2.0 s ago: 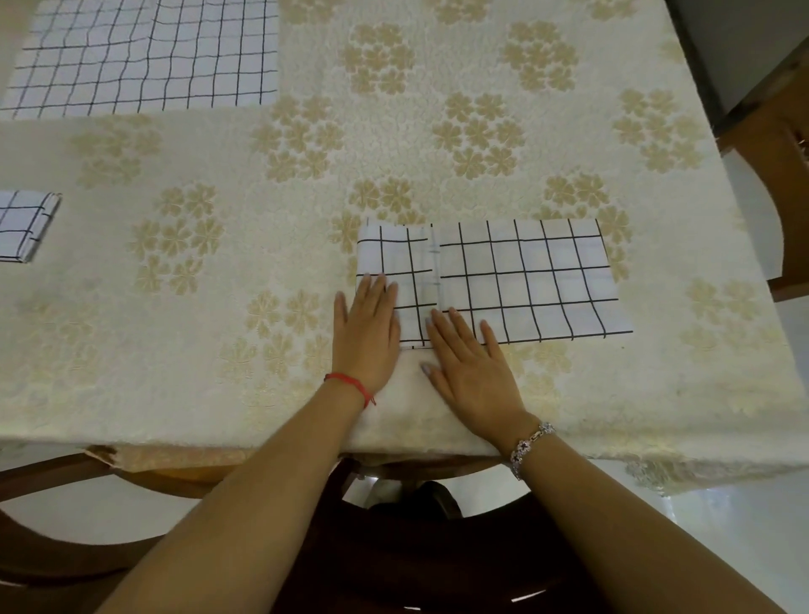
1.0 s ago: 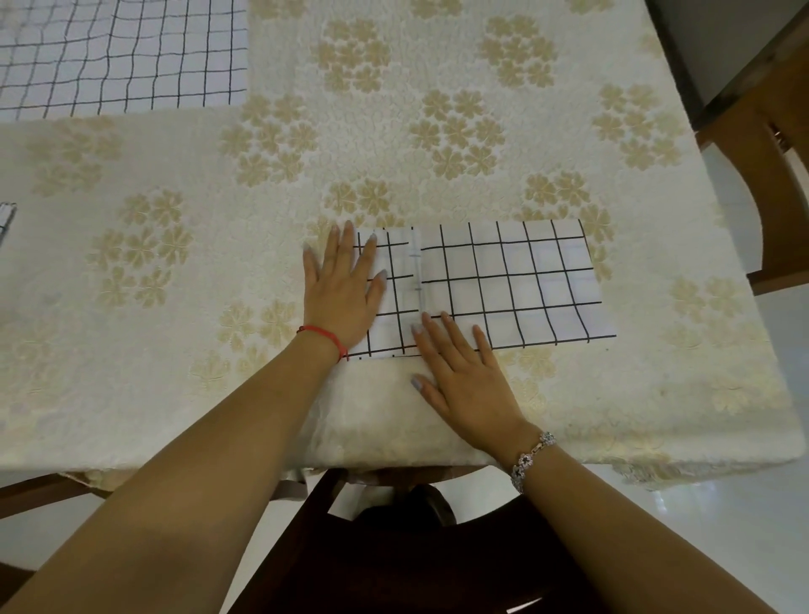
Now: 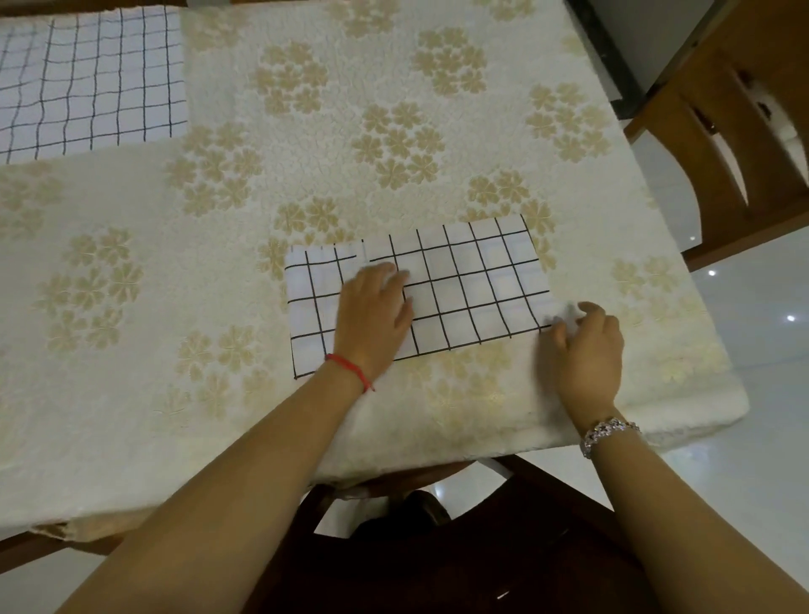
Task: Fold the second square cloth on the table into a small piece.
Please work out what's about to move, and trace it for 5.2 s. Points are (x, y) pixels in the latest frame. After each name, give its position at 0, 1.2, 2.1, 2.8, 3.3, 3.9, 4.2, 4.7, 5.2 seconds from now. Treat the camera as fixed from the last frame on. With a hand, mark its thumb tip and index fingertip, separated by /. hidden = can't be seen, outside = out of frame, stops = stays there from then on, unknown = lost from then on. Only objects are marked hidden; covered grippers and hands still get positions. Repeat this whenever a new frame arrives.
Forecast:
white cloth with black grid pattern: (417, 294) (424, 293) (362, 293) (352, 288) stops
left hand: (407, 298)/(403, 278) (505, 309)/(504, 310) (374, 273)/(369, 266) (381, 287)/(374, 256) (385, 298)/(379, 262) (385, 297)/(378, 262) (385, 298)/(378, 262) (258, 293)/(238, 297) (280, 285)/(267, 290)
right hand: (560, 320)/(581, 305) (523, 300)/(518, 308) (415, 343)/(406, 302) (399, 342)/(404, 311) (397, 294)/(413, 256) (408, 288)/(429, 250) (422, 319)/(440, 279) (394, 317)/(400, 284) (351, 364)/(360, 338)

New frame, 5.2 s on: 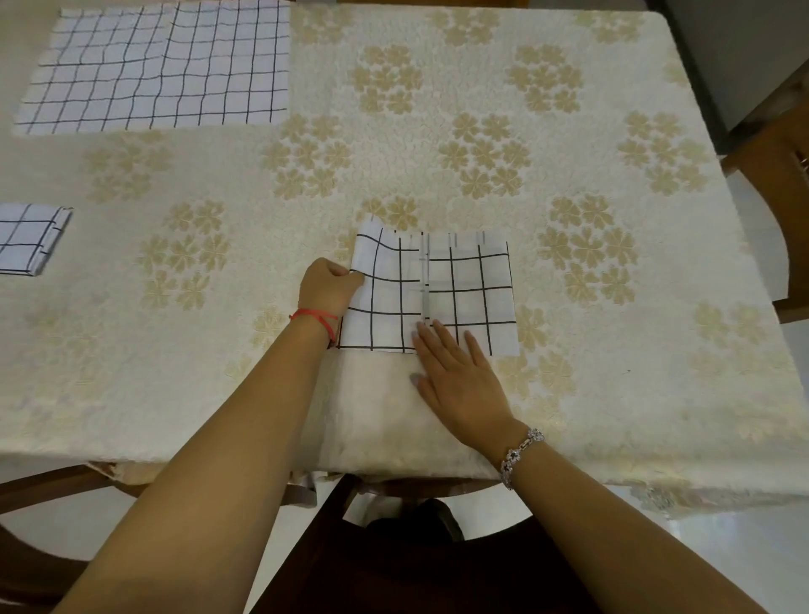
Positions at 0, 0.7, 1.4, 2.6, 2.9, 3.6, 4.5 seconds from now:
white cloth with black grid pattern: (430, 290) (468, 289) (480, 297) (497, 315) (498, 327) (506, 326) (506, 334)
left hand: (358, 276)/(348, 280) (441, 248)/(436, 256) (517, 271)/(499, 280) (464, 304)/(450, 293) (457, 331)/(441, 323) (485, 310)/(477, 278) (488, 318)/(467, 269)
right hand: (416, 364)/(424, 339) (434, 373)/(444, 350) (494, 393)/(481, 367) (521, 347)/(543, 322) (514, 341)/(532, 310) (527, 341)/(541, 304) (533, 343)/(557, 305)

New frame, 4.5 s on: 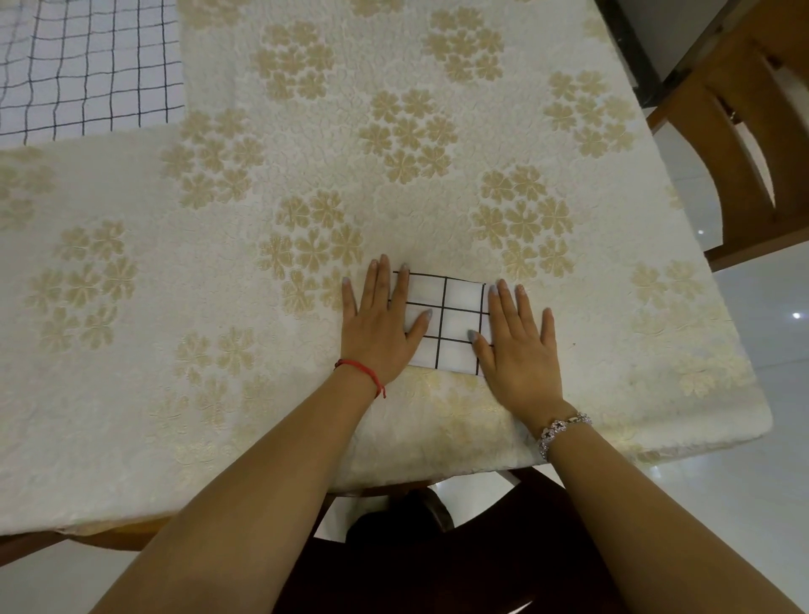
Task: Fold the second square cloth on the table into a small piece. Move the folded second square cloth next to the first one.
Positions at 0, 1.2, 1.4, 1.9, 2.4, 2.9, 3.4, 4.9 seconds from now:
white cloth with black grid pattern: (450, 323) (454, 324) (456, 328) (455, 325) (413, 310) (298, 344) (81, 447) outside
left hand: (426, 311)/(400, 261) (398, 318)/(377, 328) (397, 321)/(384, 326) (386, 316)/(378, 319) (344, 312)/(324, 307) (227, 358)/(232, 355) outside outside
right hand: (475, 331)/(496, 287) (515, 336)/(529, 352) (511, 337)/(522, 353) (507, 319)/(517, 330) (471, 299)/(461, 301) (352, 304)/(336, 306) (137, 375)/(113, 394) outside

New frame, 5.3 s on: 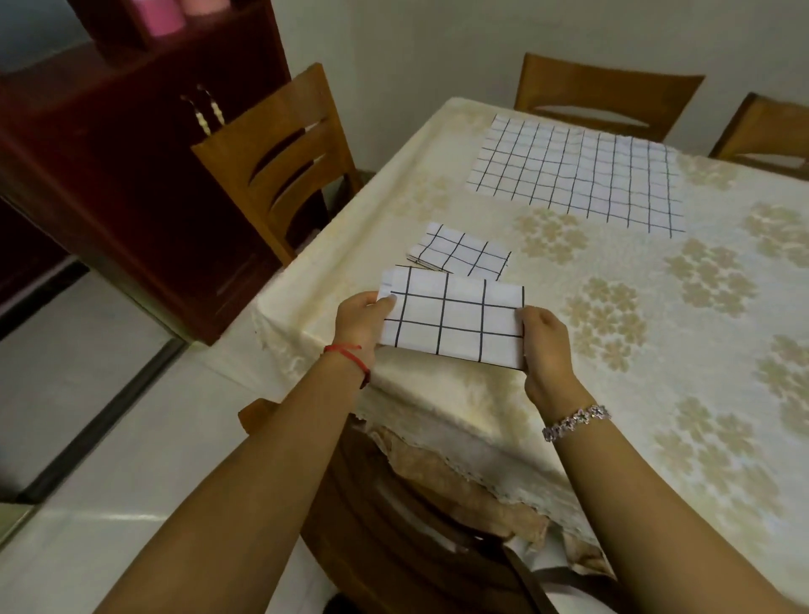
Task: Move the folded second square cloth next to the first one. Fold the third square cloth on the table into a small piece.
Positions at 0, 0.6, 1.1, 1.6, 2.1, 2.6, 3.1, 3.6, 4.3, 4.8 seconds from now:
white cloth with black grid pattern: (453, 317) (509, 327) (547, 327) (561, 301) (564, 303) (563, 303) stops
left hand: (395, 296)/(398, 302) (453, 291)/(452, 291) (492, 294)/(493, 296) (513, 270)/(509, 275) (519, 265)/(514, 270) (524, 267)/(520, 254) (529, 286)/(531, 265) (529, 253)/(534, 244) (418, 179)/(437, 166) (239, 191)/(261, 172)
right hand: (519, 313)/(512, 316) (575, 347)/(568, 334) (613, 346)/(614, 334) (623, 315)/(623, 304) (624, 316)/(616, 300) (630, 312)/(614, 310) (615, 317)/(608, 319) (631, 298)/(635, 288) (623, 206)/(615, 185) (465, 182)/(454, 162)

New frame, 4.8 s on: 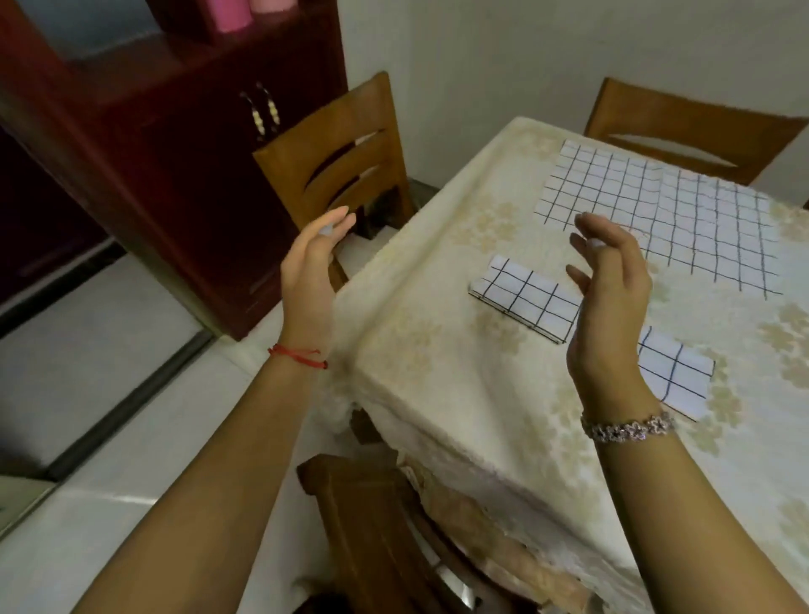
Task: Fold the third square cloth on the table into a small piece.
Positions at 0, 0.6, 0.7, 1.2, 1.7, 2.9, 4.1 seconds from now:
left hand: (331, 230)/(353, 208) outside/(4, 258) outside outside outside (99, 27)/(114, 21) outside
right hand: (595, 247)/(576, 217) (240, 234)/(237, 208) (180, 239)/(176, 211) (36, 241)/(40, 217) (81, 144)/(60, 128) (183, 30)/(181, 18) (381, 10)/(388, 4)

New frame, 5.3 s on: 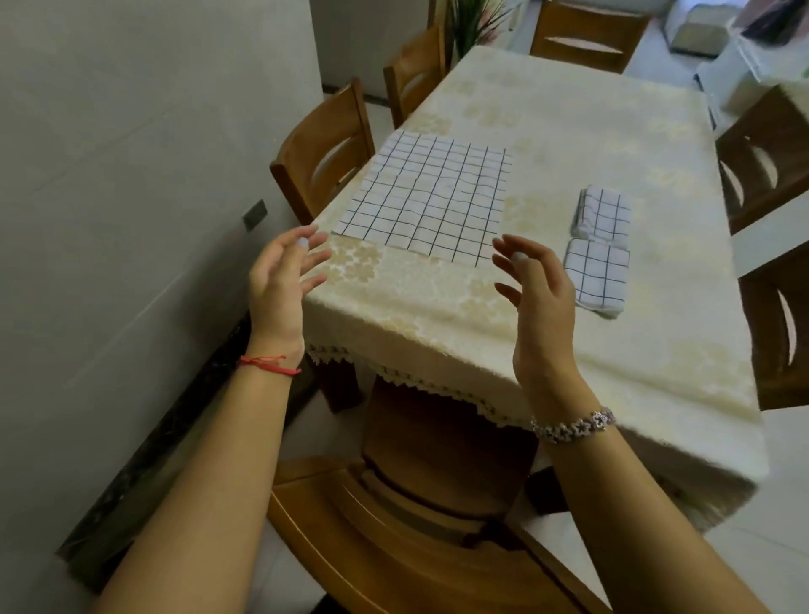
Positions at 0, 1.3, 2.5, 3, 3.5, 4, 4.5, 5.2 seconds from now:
left hand: (297, 235)/(316, 228) (132, 163)/(145, 158) (283, 58)/(296, 59) (341, 34)/(353, 39) (358, 42)/(366, 43) (416, 75)/(427, 76) (437, 146)/(458, 146) (436, 171)/(458, 173)
right hand: (515, 258)/(502, 239) (271, 193)/(260, 177) (358, 107)/(353, 91) (368, 83)/(369, 68) (364, 94)/(369, 84) (405, 123)/(415, 117) (423, 186)/(440, 190) (417, 213)/(436, 218)

